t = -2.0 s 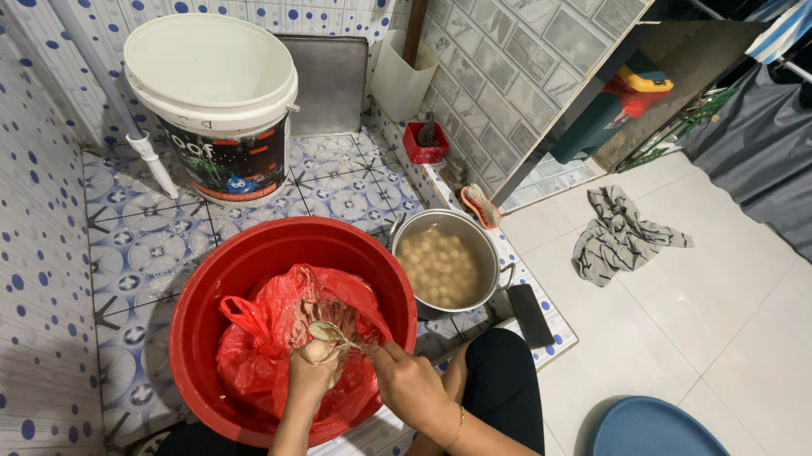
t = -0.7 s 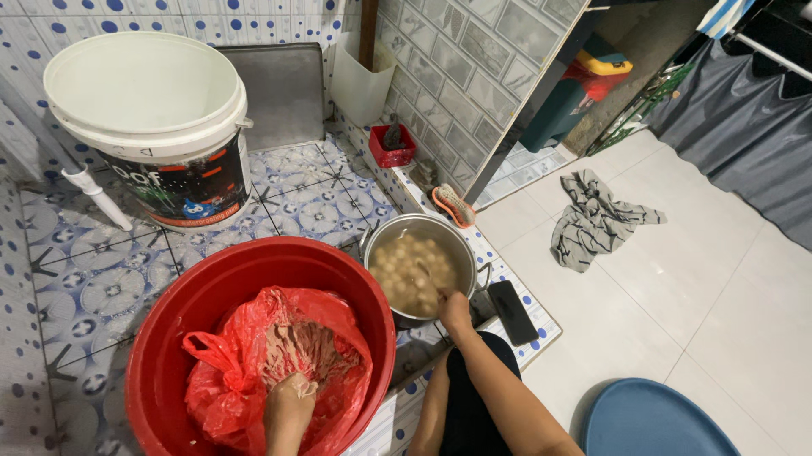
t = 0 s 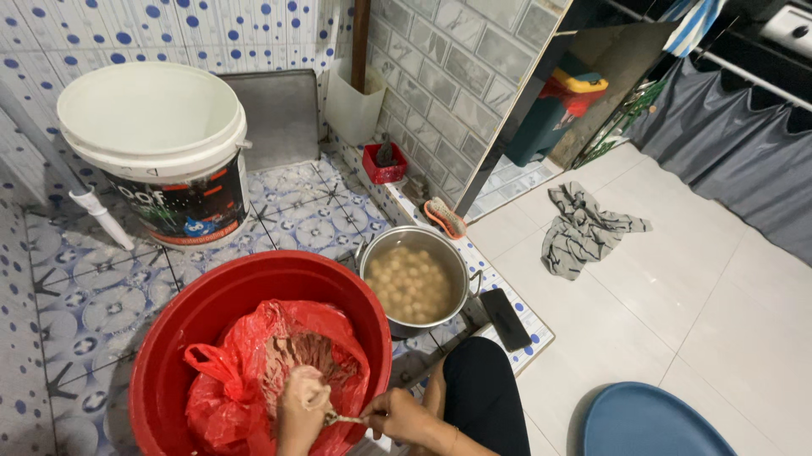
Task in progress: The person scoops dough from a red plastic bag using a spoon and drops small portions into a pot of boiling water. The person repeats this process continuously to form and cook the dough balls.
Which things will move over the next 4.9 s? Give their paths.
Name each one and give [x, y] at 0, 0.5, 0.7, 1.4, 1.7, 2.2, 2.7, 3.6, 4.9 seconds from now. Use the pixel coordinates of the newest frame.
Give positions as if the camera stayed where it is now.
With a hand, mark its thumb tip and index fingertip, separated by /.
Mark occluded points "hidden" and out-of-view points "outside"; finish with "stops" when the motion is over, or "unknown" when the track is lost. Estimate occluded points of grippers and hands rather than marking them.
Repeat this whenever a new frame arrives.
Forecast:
metal spoon: [343, 419] [342, 409] [350, 390] [396, 349] [395, 349] [395, 349] [396, 349] [351, 364] [336, 391]
lump of beige dough: [308, 385] [311, 385] [282, 388] [281, 388] [289, 390] [285, 392] [291, 388] [296, 388] hidden
left hand: [325, 390]/[319, 374] [316, 373]/[327, 383] [283, 378]/[279, 371] [306, 377]/[288, 395] [283, 368]/[288, 384] [310, 383]/[284, 402] [312, 377]/[306, 377] [321, 378]/[312, 375] [311, 395]/[312, 401]
right hand: [366, 419]/[361, 424] [365, 411]/[357, 415] [380, 399]/[370, 398] [414, 366]/[405, 362] [413, 365]/[404, 363] [413, 364]/[404, 362] [414, 365]/[405, 363] [377, 382]/[368, 372] [363, 398]/[356, 401]

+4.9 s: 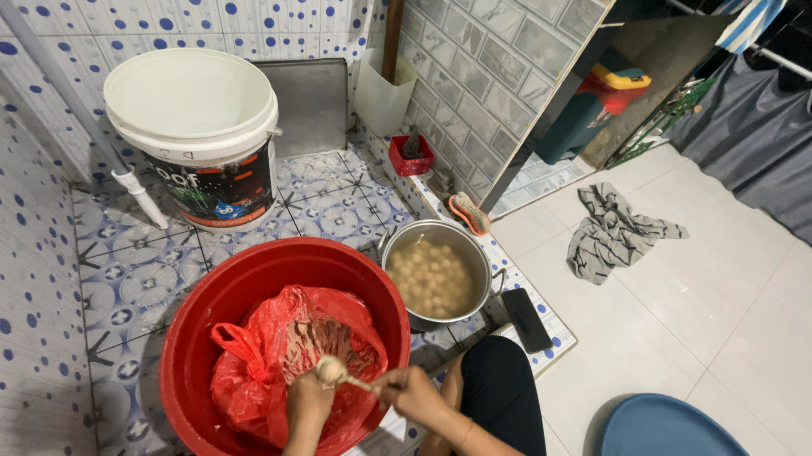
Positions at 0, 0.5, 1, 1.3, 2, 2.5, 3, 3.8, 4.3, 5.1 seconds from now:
metal spoon: [350, 379] [435, 293] [437, 285] [432, 279] [426, 280] [425, 282] [425, 281] [424, 280] [426, 281] [437, 283]
lump of beige dough: hidden [321, 379] [320, 382] [321, 373] [316, 329] [311, 317] [307, 329] [309, 328] [312, 339] [311, 358]
small dough ball: [330, 370] [427, 284] hidden hidden hidden hidden hidden hidden hidden hidden
left hand: [326, 380]/[327, 385] [331, 382]/[325, 391] [332, 384]/[324, 392] [344, 374]/[330, 375] [308, 304]/[315, 317] [305, 292]/[302, 306] [319, 334]/[311, 328] [330, 347]/[324, 339] [335, 359]/[333, 360] [307, 336]/[307, 335]
right hand: [377, 388]/[369, 390] [450, 310]/[443, 306] [449, 300]/[444, 294] [446, 297]/[441, 291] [440, 299]/[435, 294] [439, 300]/[434, 295] [440, 300]/[435, 293] [439, 299]/[434, 292] [442, 301]/[436, 293] [451, 305]/[446, 300]

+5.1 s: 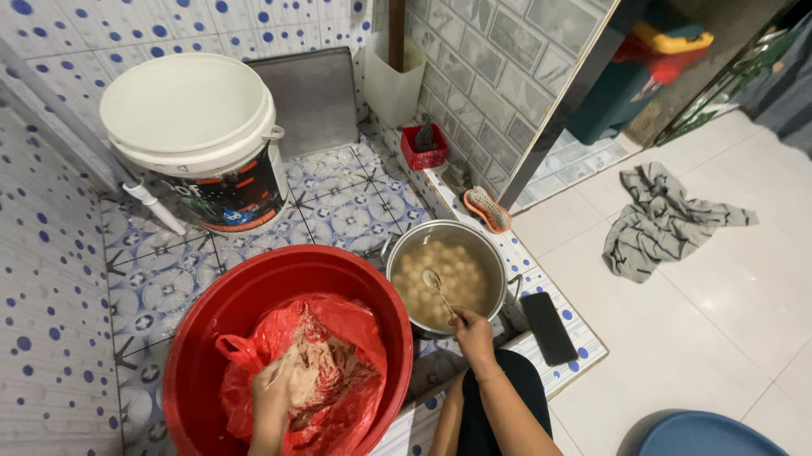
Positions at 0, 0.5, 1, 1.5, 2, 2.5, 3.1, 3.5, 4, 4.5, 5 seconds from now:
metal spoon: [440, 291] [446, 326] [433, 330] [432, 333] [430, 333] [431, 333] [417, 342] [391, 360] [327, 388] [308, 402] [315, 402]
lump of beige dough: [299, 376] [283, 394] [295, 391] [298, 389] [299, 395] [296, 393] [288, 405] [286, 412] [297, 411] [298, 415] [304, 415]
left hand: [294, 353]/[297, 351] [256, 366]/[285, 366] [303, 369]/[292, 360] [298, 363]/[297, 359] [312, 374]/[292, 389] [311, 374]/[302, 367] [269, 377]/[292, 398] [256, 367]/[288, 380] [265, 371]/[299, 370] [268, 370]/[309, 372] [273, 368]/[320, 370]
right hand: [454, 316]/[450, 309] [462, 357]/[458, 346] [452, 357]/[444, 345] [450, 358]/[444, 347] [449, 359]/[442, 346] [450, 358]/[443, 347] [437, 373]/[431, 362] [415, 392]/[407, 379] [340, 423]/[341, 427] [348, 433]/[336, 415] [358, 431]/[345, 412]

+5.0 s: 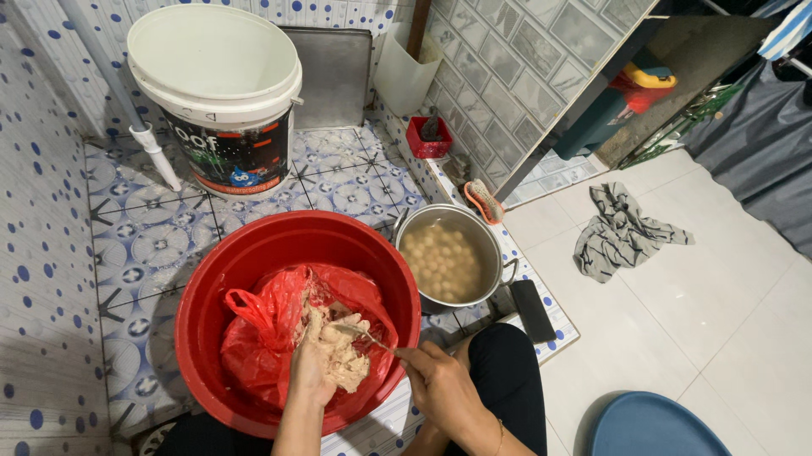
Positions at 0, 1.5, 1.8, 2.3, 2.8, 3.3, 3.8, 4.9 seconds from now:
metal spoon: [365, 336] [387, 336] [394, 327] [397, 326] [392, 328] [373, 327] [356, 332] [448, 265]
lump of beige dough: [341, 355] [343, 357] [341, 350] [344, 347] [340, 349] [342, 350] [340, 360] [320, 330]
small dough ball: hidden hidden hidden hidden hidden [336, 338] [328, 334] [437, 262]
left hand: [315, 310]/[356, 316] [354, 341]/[344, 329] [364, 334]/[339, 348] [368, 339]/[359, 327] [346, 324]/[344, 345] [369, 340]/[359, 332] [358, 335]/[353, 334] [335, 333]/[326, 336]
right hand: [405, 362]/[393, 346] [423, 364]/[408, 348] [427, 356]/[413, 344] [425, 356]/[414, 343] [421, 356]/[410, 345] [406, 353]/[398, 337] [394, 363]/[383, 342] [459, 282]/[455, 277]

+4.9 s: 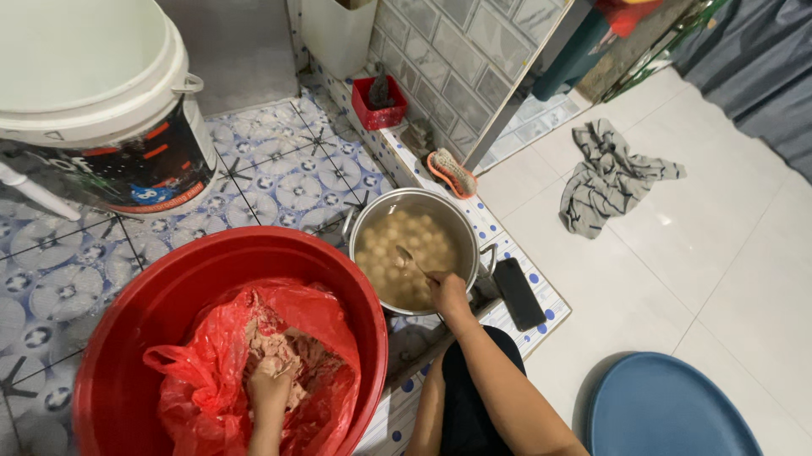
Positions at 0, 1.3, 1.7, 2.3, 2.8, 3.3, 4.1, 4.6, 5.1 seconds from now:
metal spoon: [415, 263] [419, 257] [458, 269] [451, 287] [446, 285] [447, 286] [447, 288] [441, 293] [350, 375]
lump of beige dough: [277, 364] [275, 382] [264, 400] [260, 411] [245, 408] [248, 411] [271, 412] [282, 417] [278, 429]
left hand: [294, 363]/[285, 368] [260, 354]/[274, 361] [266, 381]/[254, 378] [256, 384]/[259, 393] [263, 389]/[248, 382] [235, 387]/[250, 383] [270, 385]/[277, 385] [303, 391]/[279, 417] [304, 401]/[300, 398]
right hand: [430, 282]/[425, 275] [438, 281]/[429, 270] [466, 298]/[461, 288] [463, 318]/[457, 306] [458, 316]/[455, 306] [459, 318]/[455, 307] [460, 317]/[455, 307] [455, 324]/[450, 314] [386, 407]/[371, 394]

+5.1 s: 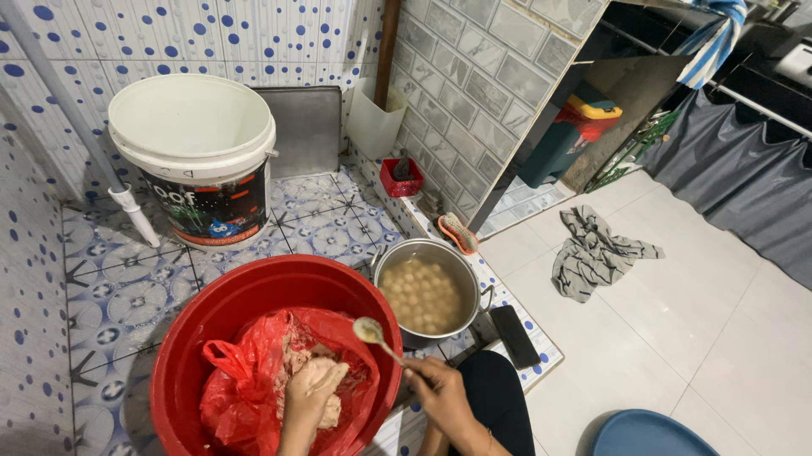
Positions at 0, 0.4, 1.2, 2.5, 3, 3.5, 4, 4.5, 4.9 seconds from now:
metal spoon: [383, 345] [347, 366] [358, 381] [360, 407] [367, 395] [388, 370] [404, 352] stops
lump of beige dough: [322, 390] [329, 398] [321, 404] [324, 384] [338, 373] [300, 382] [305, 378] [311, 383] [315, 381]
left hand: [344, 370]/[341, 370] [351, 376]/[338, 376] [331, 387]/[327, 390] [340, 371]/[326, 371] [356, 369]/[355, 363] [317, 368]/[302, 372] [289, 354]/[303, 368] [330, 369]/[301, 391] [325, 359]/[323, 376]
right hand: [409, 371]/[398, 361] [381, 391]/[371, 375] [386, 394]/[378, 393] [385, 412]/[374, 413] [388, 402]/[377, 402] [415, 384]/[402, 381] [421, 372]/[413, 365] stops

